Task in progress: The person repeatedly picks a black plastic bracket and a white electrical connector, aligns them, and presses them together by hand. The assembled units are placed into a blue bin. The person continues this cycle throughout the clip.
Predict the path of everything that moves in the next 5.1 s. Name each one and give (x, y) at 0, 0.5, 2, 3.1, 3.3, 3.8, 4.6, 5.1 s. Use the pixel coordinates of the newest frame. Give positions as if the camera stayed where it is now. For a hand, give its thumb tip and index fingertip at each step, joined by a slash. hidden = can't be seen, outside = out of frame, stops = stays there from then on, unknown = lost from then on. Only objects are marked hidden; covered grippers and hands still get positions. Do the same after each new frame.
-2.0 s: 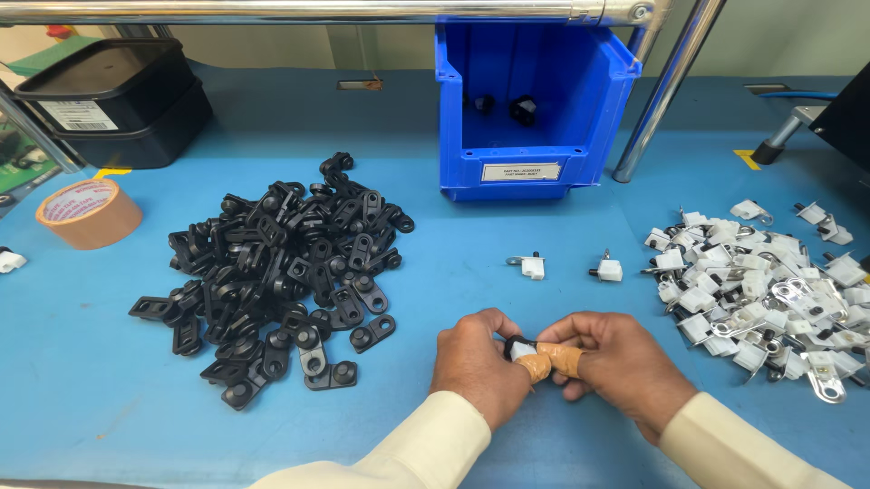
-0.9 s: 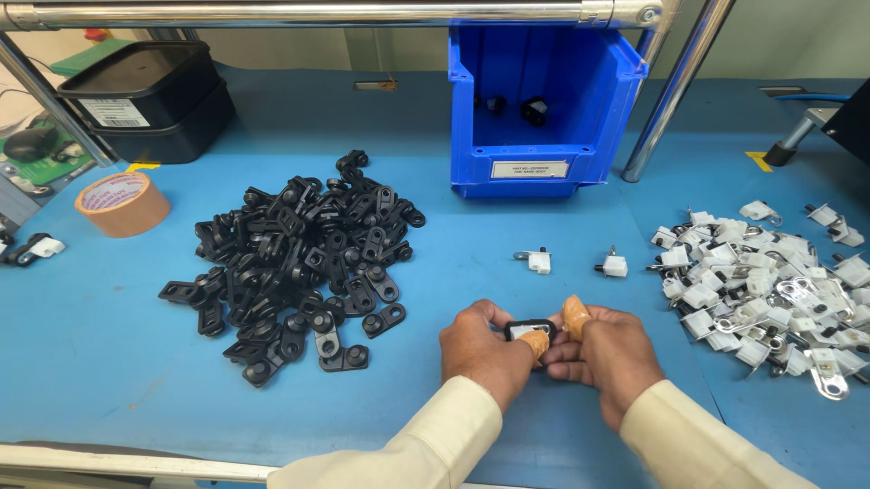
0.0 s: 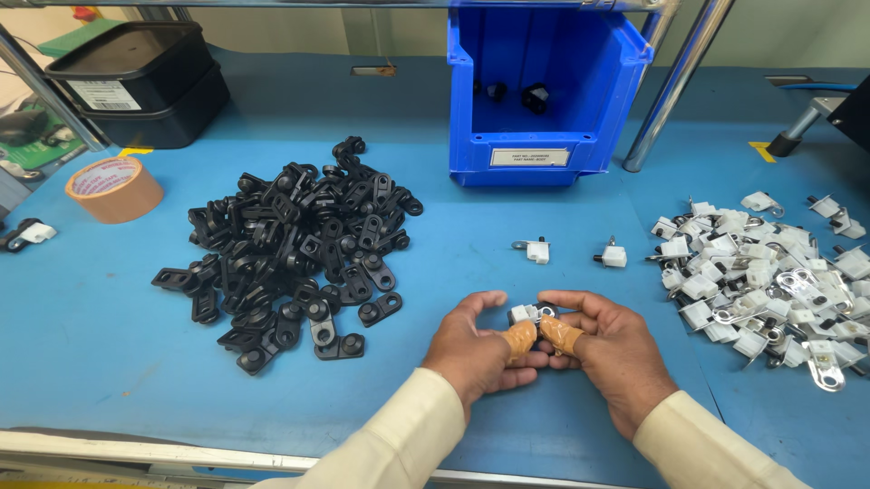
black bracket and white connector assembly: (530, 316) (532, 320) (484, 94) stops
black plastic bracket: (321, 323) (321, 323) hidden (393, 301) (454, 324) (537, 349) (519, 347) (522, 351)
white connector with metal tab: (537, 251) (537, 251) (540, 244) (548, 306) (571, 307) (552, 326) (531, 334) (525, 334)
left hand: (521, 329)/(502, 305) (521, 333)/(519, 315) (378, 320)/(370, 303) (371, 299)/(375, 271) (432, 338)/(442, 303) (525, 342)/(514, 332) (513, 354)/(503, 366) (502, 332)/(505, 341)
right hand: (558, 333)/(541, 300) (552, 319)/(544, 302) (538, 240)/(544, 229) (539, 317)/(550, 289) (558, 315)/(571, 289) (553, 336)/(553, 315) (543, 355)/(532, 318) (554, 345)/(523, 314)

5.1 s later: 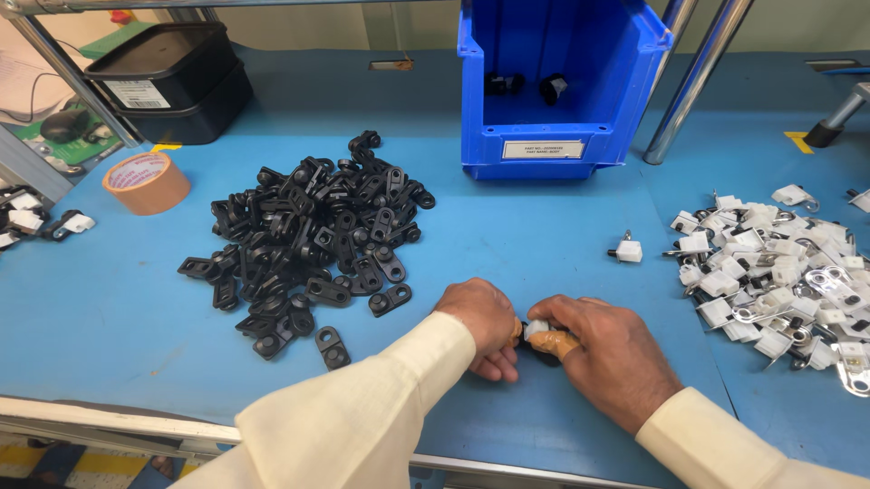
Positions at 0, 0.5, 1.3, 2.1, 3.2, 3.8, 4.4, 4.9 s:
black plastic bracket: (533, 345) (537, 350) (530, 348) (526, 352) stops
white connector with metal tab: (537, 329) (535, 323) (529, 328) (527, 325) (523, 326) (520, 324) stops
left hand: (513, 326)/(516, 335) (514, 341)/(509, 349) (494, 328)/(513, 334) (492, 335)/(503, 337) (499, 347)/(483, 337) (495, 338)/(489, 359) (489, 327)/(496, 349) (488, 339)/(499, 347)
right hand: (565, 340)/(535, 308) (538, 329)/(534, 311) (534, 331)/(526, 316) (544, 341)/(524, 302) (516, 335)/(519, 320) (521, 336)/(517, 308) (514, 340)/(512, 326) (511, 337)/(508, 312)

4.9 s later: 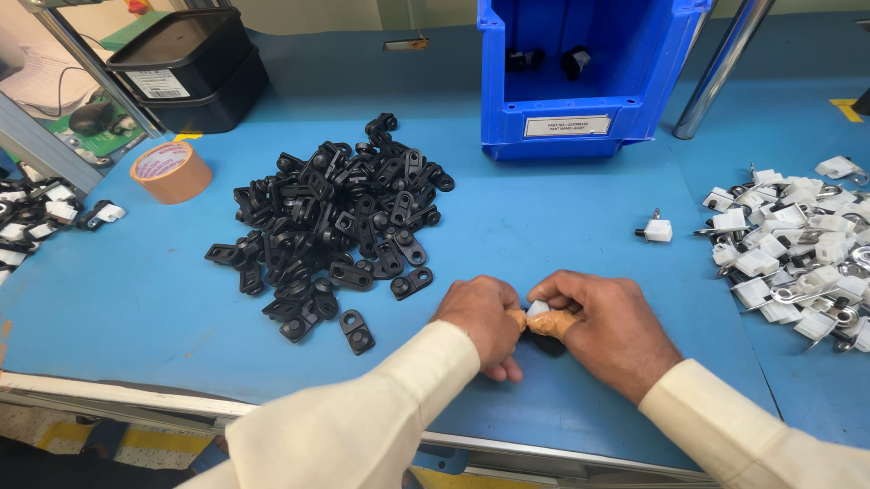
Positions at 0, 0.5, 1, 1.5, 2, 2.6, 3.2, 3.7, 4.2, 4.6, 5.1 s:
white connector with metal tab: (538, 311) (537, 320) (536, 315) (537, 317) (538, 314) (539, 316) (537, 311) (542, 311) (546, 321) (550, 308) (557, 310)
left hand: (510, 322)/(521, 330) (501, 344)/(519, 340) (512, 350)/(522, 350) (522, 354)/(522, 354) (533, 337)/(524, 356) (523, 338)/(532, 349) (509, 318)/(521, 328) (522, 345)/(515, 314) (527, 355)/(528, 318) (524, 343)/(532, 313) (537, 334)/(550, 300)
right hand: (534, 320)/(530, 295) (532, 326)/(530, 305) (546, 315)/(531, 296) (543, 319)/(533, 299) (546, 326)/(518, 301) (538, 317)/(529, 302) (539, 323)/(528, 295) (549, 327)/(536, 292) (556, 318)/(545, 314) (552, 320)/(545, 291) (565, 317)/(557, 309)

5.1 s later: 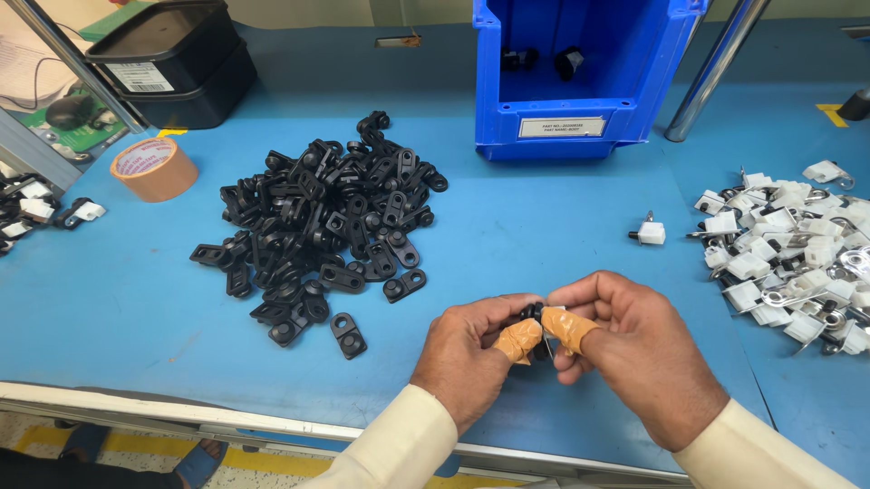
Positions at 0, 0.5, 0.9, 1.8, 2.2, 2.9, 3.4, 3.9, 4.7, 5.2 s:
black plastic bracket: (536, 327) (526, 309) (525, 311) (545, 341) (545, 344) (541, 341) (534, 336) (550, 337) (564, 340) (552, 316)
white connector with metal tab: (551, 312) (544, 311) (544, 315) (546, 343) (546, 341) (540, 343) (531, 336) (544, 334) (558, 337) (548, 313)
left hand: (531, 336)/(544, 302) (529, 330)/(534, 302) (531, 325)/(541, 304) (534, 361)/(532, 307) (535, 367)/(550, 320) (533, 349)/(541, 317) (523, 346)/(526, 312) (526, 360)/(531, 326) (554, 357)/(552, 341) (536, 312)/(555, 314)
right hand: (559, 319)/(550, 311) (549, 336)/(558, 296) (550, 338)/(554, 315) (565, 334)/(558, 311) (571, 338)/(572, 323) (578, 341)/(578, 306) (577, 348)/(577, 316) (583, 326)/(574, 318) (583, 324)/(573, 305) (577, 295)/(571, 313)

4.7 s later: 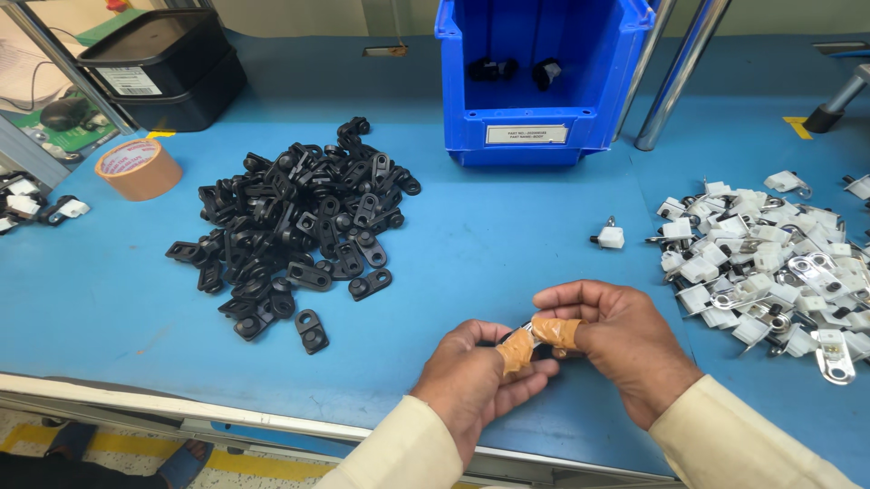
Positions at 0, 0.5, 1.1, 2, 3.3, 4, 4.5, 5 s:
black plastic bracket: (527, 340) (519, 318) (519, 301) (516, 297) (528, 320) (527, 325) (538, 319) (531, 313)
white connector with metal tab: (522, 337) (515, 316) (516, 298) (516, 297) (524, 324) (530, 327) (533, 324) (530, 316)
left hand: (516, 356)/(516, 340) (499, 311)/(518, 314) (502, 298)/(513, 300) (503, 310)/(504, 298) (523, 333)/(514, 322) (533, 349)/(516, 321) (534, 345)/(515, 319) (524, 327)/(514, 313)
right hand: (546, 324)/(538, 307) (541, 296)/(537, 314) (541, 300)/(532, 309) (544, 299)/(521, 294) (544, 272)/(533, 301) (538, 303)/(533, 306) (547, 280)/(529, 300) (564, 290)/(548, 290)

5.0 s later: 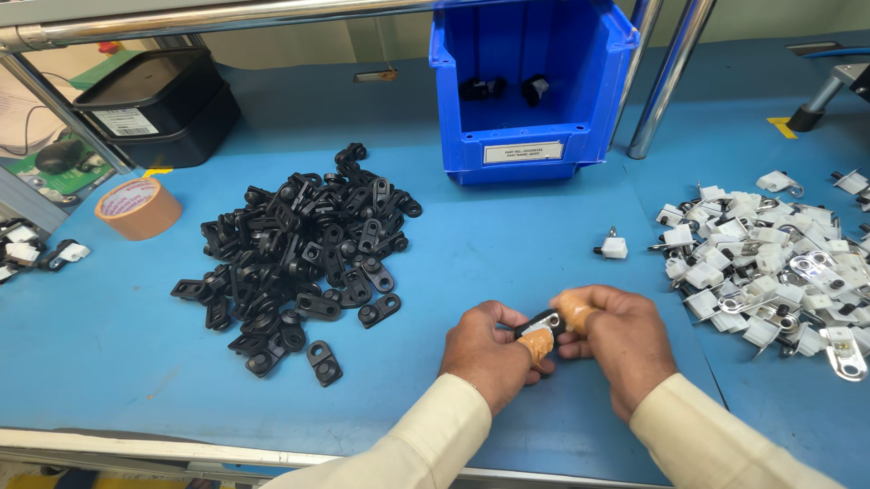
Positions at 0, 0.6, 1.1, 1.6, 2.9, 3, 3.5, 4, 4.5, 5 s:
black plastic bracket: (540, 326) (547, 322) (544, 324) (545, 318) (546, 264) (561, 93) (529, 85) stops
white connector with metal tab: (540, 329) (553, 319) (547, 317) (544, 309) (554, 259) (546, 103) (537, 72) stops
black plastic bracket: (324, 363) (324, 363) (324, 363) (324, 363) (324, 363) (324, 363) (324, 363) (329, 359) (483, 337) (555, 329)
white connector with metal tab: (613, 247) (613, 247) (613, 247) (613, 247) (613, 247) (613, 247) (612, 239) (566, 254) (550, 288) (565, 302)
left hand: (536, 342)/(524, 328) (542, 348)/(531, 315) (530, 341)/(536, 308) (529, 342)/(517, 300) (525, 330)/(515, 310) (509, 325)/(504, 316) (305, 359)/(291, 344) (325, 380)/(339, 337) (478, 333)/(479, 325) (540, 325)/(531, 316)
right hand: (573, 302)/(556, 302) (569, 309)/(554, 304) (573, 313)/(559, 309) (577, 304)/(564, 308) (559, 238)/(549, 237) (589, 125)/(593, 107) (612, 251)/(608, 231) (566, 268)/(565, 243) (549, 298)/(558, 273) (567, 317)/(566, 296)

